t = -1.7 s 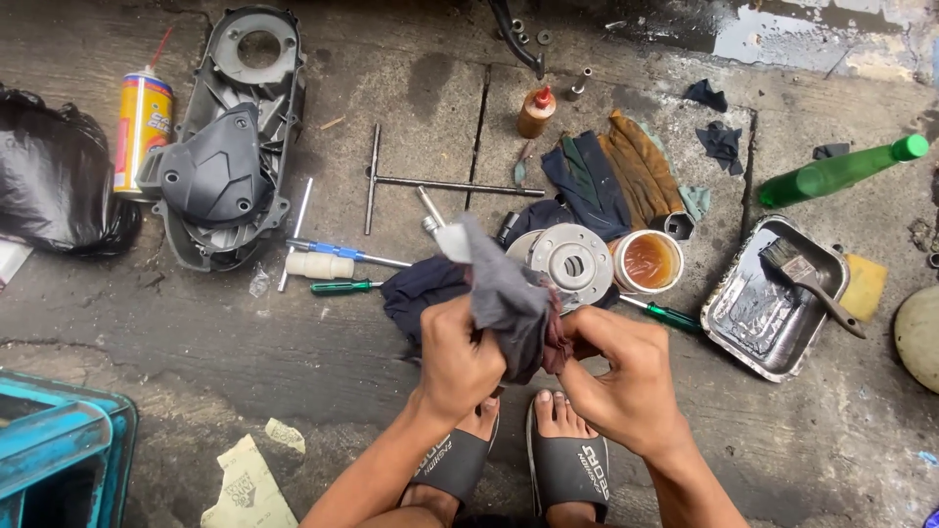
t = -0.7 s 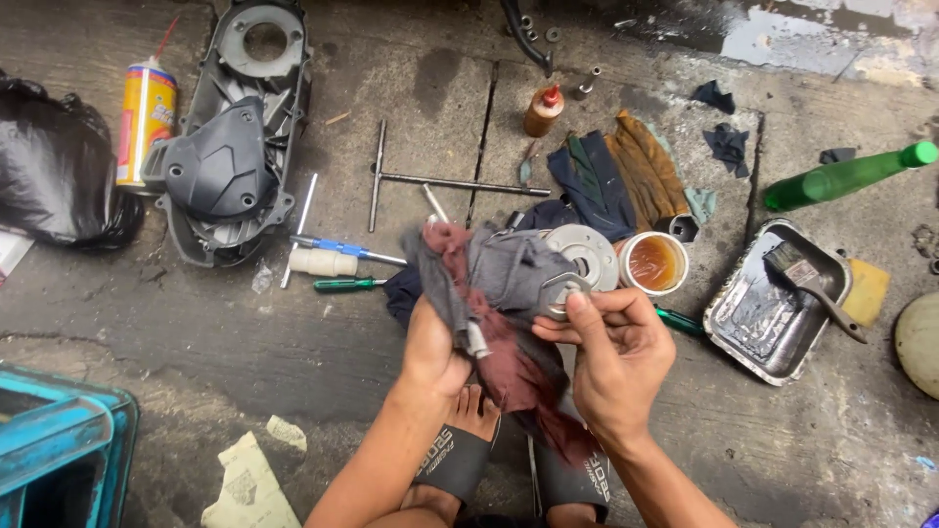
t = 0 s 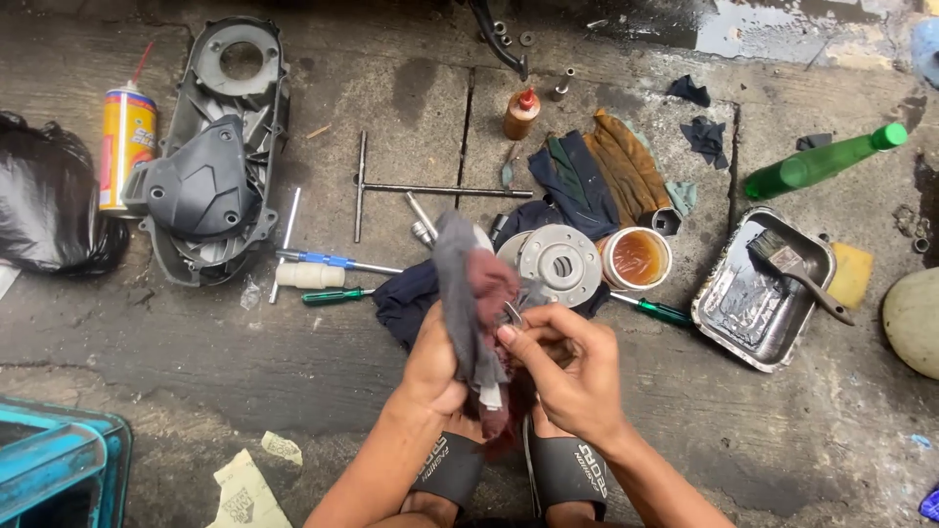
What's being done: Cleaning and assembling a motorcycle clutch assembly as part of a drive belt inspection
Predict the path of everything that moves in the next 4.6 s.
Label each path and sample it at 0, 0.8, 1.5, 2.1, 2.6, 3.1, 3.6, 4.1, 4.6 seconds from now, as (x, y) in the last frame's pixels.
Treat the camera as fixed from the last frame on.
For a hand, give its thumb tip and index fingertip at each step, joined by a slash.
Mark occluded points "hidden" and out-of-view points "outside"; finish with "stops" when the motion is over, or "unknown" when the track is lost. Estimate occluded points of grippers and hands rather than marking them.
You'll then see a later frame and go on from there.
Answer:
gray and maroon rag: (475, 315) (487, 321) (497, 324) (490, 346) (490, 352) (496, 348) (394, 322) (476, 298) (429, 324)
large silver clutch nut: (514, 315) hidden hidden hidden hidden hidden (592, 345) (599, 316) (605, 293)
left hand: (503, 319)/(510, 308) (508, 342)/(514, 284) (490, 352)/(492, 298) (505, 395)/(522, 349) (490, 389)/(530, 356) (504, 391)/(524, 364) (431, 349)/(392, 279) (483, 316)/(493, 329) (413, 335)/(409, 320)
right hand: (507, 340)/(510, 334) (546, 362)/(537, 311) (545, 368)/(553, 291) (555, 346)/(559, 278) (563, 364)/(538, 319) (560, 382)/(543, 317) (630, 343)/(558, 325) (499, 346)/(512, 336) (624, 298)/(622, 281)

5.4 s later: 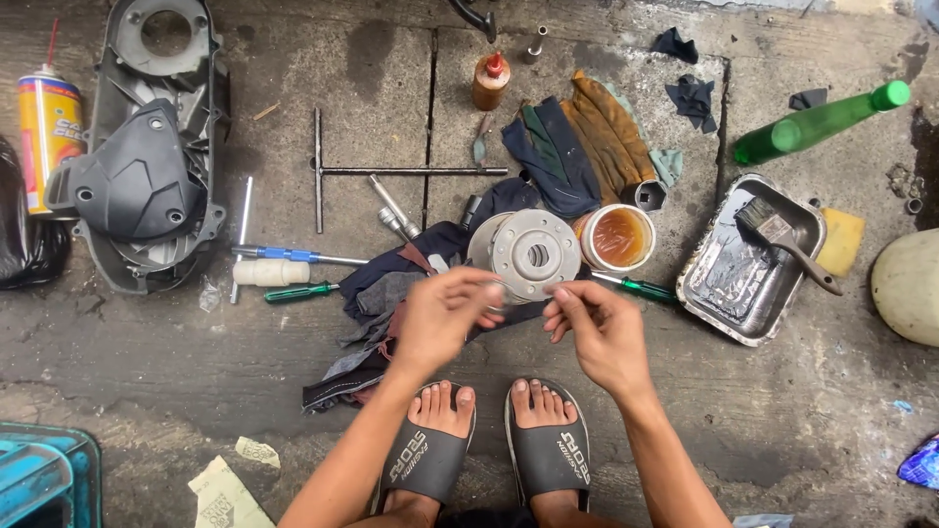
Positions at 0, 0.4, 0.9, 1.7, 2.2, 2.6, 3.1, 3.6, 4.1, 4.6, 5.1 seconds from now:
large silver clutch nut: (491, 298) (420, 252) (537, 163) (553, 170) stops
round metal clutch assembly: (536, 254) (536, 254) (536, 254) (525, 259) (522, 260) (527, 267) (527, 278) (520, 272) (520, 269) (525, 252) (546, 258)
left hand: (495, 291)/(498, 277) (408, 249)/(408, 236) (524, 159)/(525, 157) (502, 217)/(495, 204) (547, 220)/(531, 191) (501, 196)/(499, 209) (483, 251)/(474, 253) (511, 237)/(485, 226) (501, 236)/(486, 233) (498, 215)/(494, 218) (486, 264)/(478, 265)
right hand: (562, 291)/(547, 288) (601, 309)/(585, 274) (593, 326)/(582, 294) (553, 236)/(541, 215) (567, 261)/(552, 241) (573, 271)/(573, 271) (553, 248)/(542, 250) (561, 271)/(554, 252) (582, 261)/(550, 253) (541, 290)/(546, 264) (508, 337)/(509, 331)

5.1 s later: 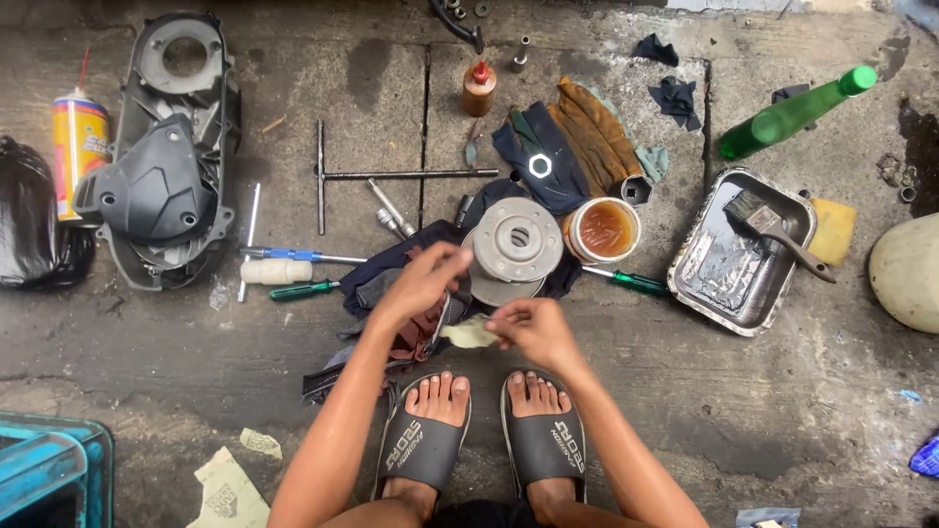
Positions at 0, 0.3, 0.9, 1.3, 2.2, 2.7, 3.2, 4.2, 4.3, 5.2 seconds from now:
round metal clutch assembly: (518, 239) (518, 239) (512, 238) (516, 253) (514, 249) (527, 253) (541, 280) (286, 327) (270, 345) outside
small pale sandpaper scrap: (469, 333) (388, 356) (351, 332) (351, 332) (351, 332) (351, 332) (351, 332) hidden hidden hidden
left hand: (468, 256)/(464, 259) (403, 340)/(404, 335) (483, 244)/(474, 229) (493, 269)/(479, 250) (410, 238)/(423, 239) (405, 240)/(418, 240) (415, 252)/(424, 248) (371, 416)/(144, 306) (363, 426)/(113, 334) outside/(141, 336)
right hand: (493, 329)/(495, 323) (528, 333)/(506, 328) (566, 259)/(561, 234) (566, 270)/(566, 245) (524, 294)/(484, 224) (541, 306)/(504, 219) (557, 348)/(537, 220) (395, 359)/(289, 206) (381, 369)/(263, 212) (373, 499)/(130, 333)

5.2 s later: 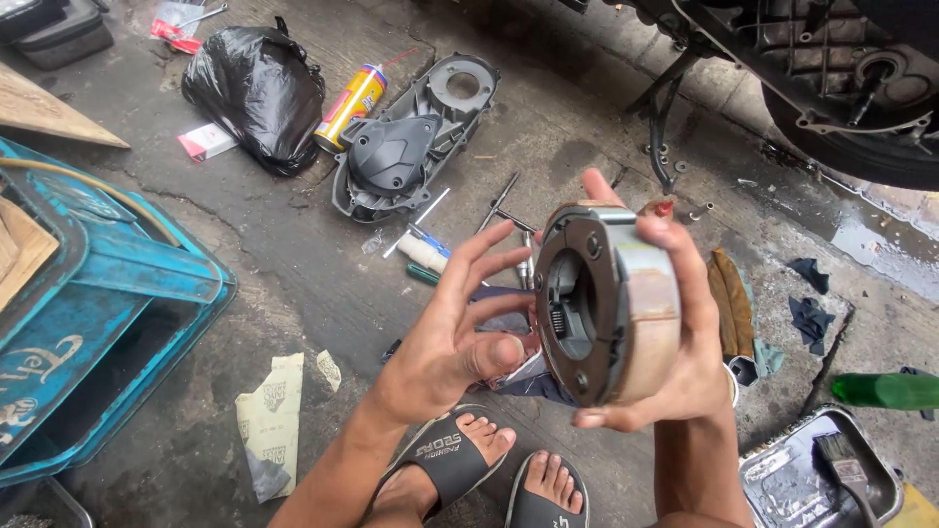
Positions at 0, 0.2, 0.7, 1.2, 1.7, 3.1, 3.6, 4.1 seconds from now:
round metal clutch assembly: (605, 304) (581, 306) (539, 310) (509, 292) (480, 292) (512, 299) (469, 270) (676, 359)
left hand: (505, 351)/(507, 225) (503, 343)/(524, 223) (480, 307)/(547, 267) (460, 301)/(554, 275) (388, 273)/(481, 240) (425, 272)/(541, 224) (369, 246)/(489, 181) (670, 443)/(675, 248)
right hand: (583, 415)/(638, 221) (547, 412)/(590, 250) (534, 400)/(524, 266) (484, 375)/(592, 224) (448, 384)/(543, 241) unknown

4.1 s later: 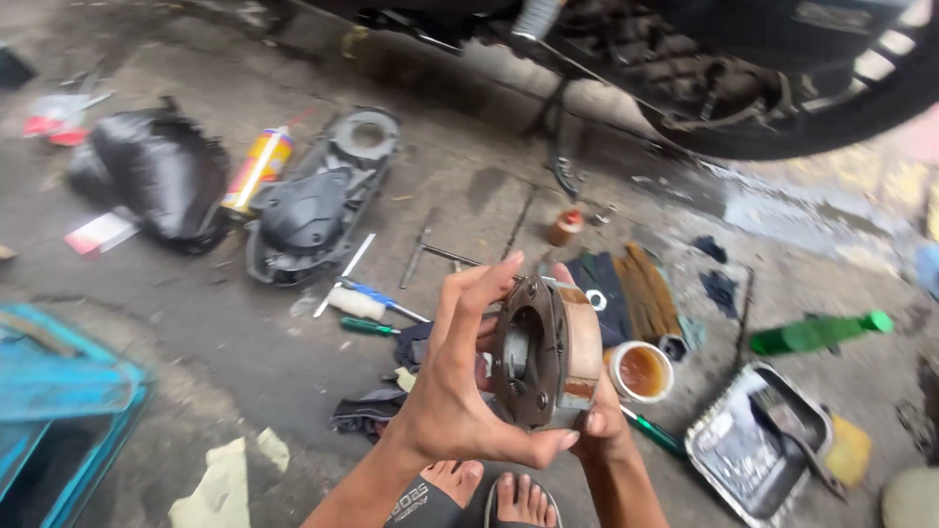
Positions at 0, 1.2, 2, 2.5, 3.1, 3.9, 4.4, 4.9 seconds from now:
round metal clutch assembly: (547, 356) (722, 412) (590, 331) (601, 332) (586, 337) stops
left hand: (557, 436)/(516, 261) (578, 385)/(577, 301) (556, 323)/(560, 318) (566, 335)/(561, 324) (574, 406)/(545, 376) (540, 361)/(539, 348) (533, 373)/(534, 359) (531, 373)/(530, 360)
right hand: (569, 418)/(539, 286) (790, 484)/(750, 351) (559, 379)/(576, 312) (581, 368)/(634, 321) (611, 316)/(564, 308) (607, 377)/(612, 365) (605, 374)/(612, 361) (604, 371)/(611, 357)

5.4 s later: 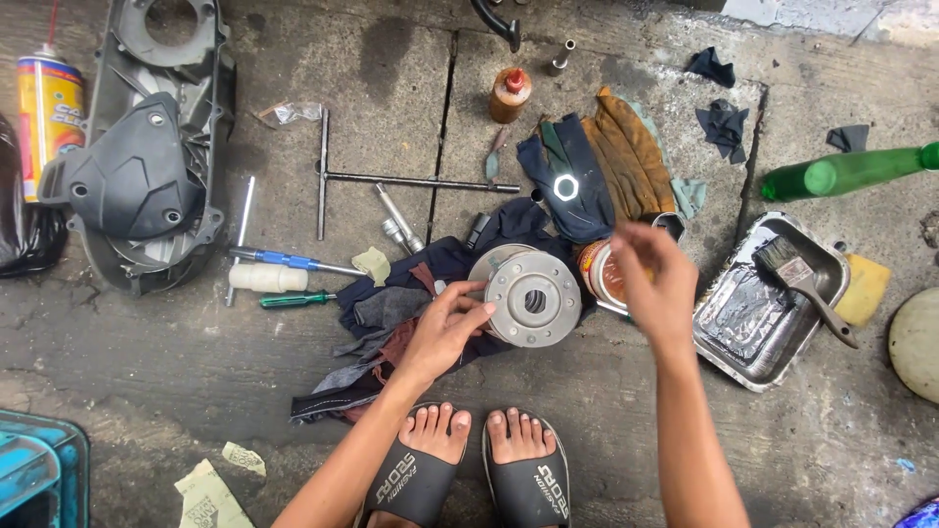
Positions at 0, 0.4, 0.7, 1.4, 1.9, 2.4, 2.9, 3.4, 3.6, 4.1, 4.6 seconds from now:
large silver clutch nut: (565, 186) (569, 186) (565, 179) (563, 216) stops
round metal clutch assembly: (533, 299) (533, 335) (533, 335) (533, 335) (533, 335) (533, 335) (533, 335) (533, 335) (533, 335) (505, 318) (509, 311)
left hand: (493, 311)/(485, 287) (389, 349)/(388, 319) (204, 472)/(201, 424) (317, 396)/(325, 354) (417, 268)/(435, 219) (378, 6)/outside (408, 51)/outside (464, 94)/(444, 103) (478, 214)/(463, 241) (495, 255)/(465, 278) (498, 266)/(468, 285)
right hand: (613, 243)/(619, 227) (568, 197)/(571, 171) (566, 189)/(571, 166) (666, 242)/(677, 201) (781, 481)/(828, 421) (817, 413)/(839, 338) (616, 299)/(620, 266) (548, 199)/(564, 212) (561, 238)/(559, 262) (518, 278)/(538, 291) (516, 275)/(535, 297)

